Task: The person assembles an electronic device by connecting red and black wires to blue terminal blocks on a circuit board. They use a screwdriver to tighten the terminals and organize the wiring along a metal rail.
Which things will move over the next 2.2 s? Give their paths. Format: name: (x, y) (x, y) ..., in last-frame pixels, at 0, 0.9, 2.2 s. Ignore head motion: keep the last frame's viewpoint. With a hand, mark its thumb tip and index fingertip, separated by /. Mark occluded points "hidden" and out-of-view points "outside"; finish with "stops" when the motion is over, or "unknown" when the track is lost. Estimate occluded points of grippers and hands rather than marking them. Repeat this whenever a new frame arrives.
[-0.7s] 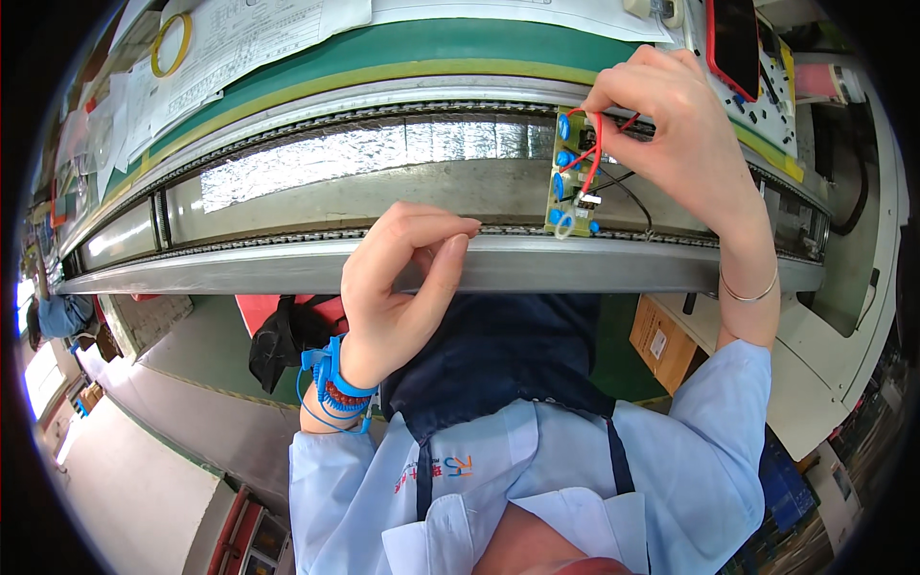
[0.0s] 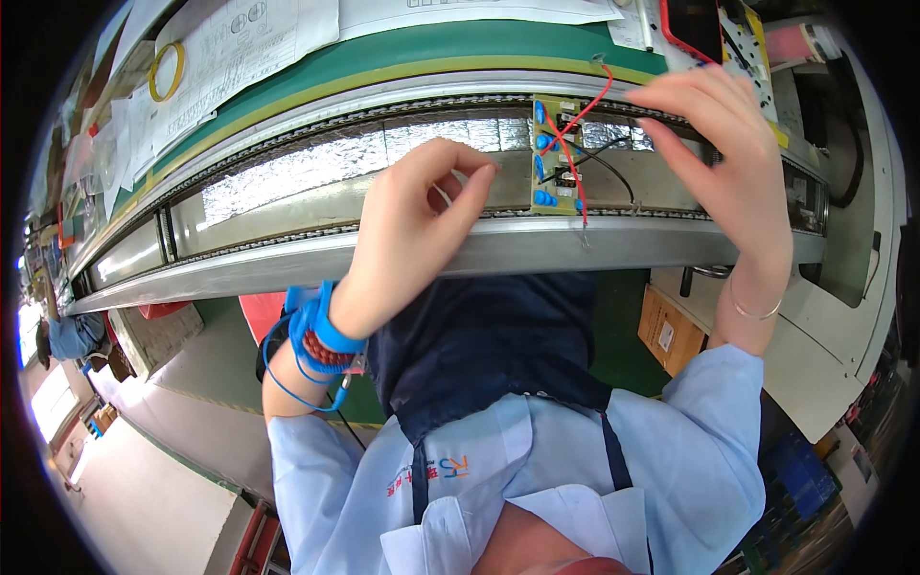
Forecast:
small circuit board with blue components and red and black wires: (556, 155) (572, 152) (689, 154)
left hand: (484, 177)/(487, 175) (553, 139)/(547, 143) (667, 143)/(656, 143)
right hand: (661, 124)/(645, 97) (545, 209)/(604, 188) (679, 198)/(732, 191)

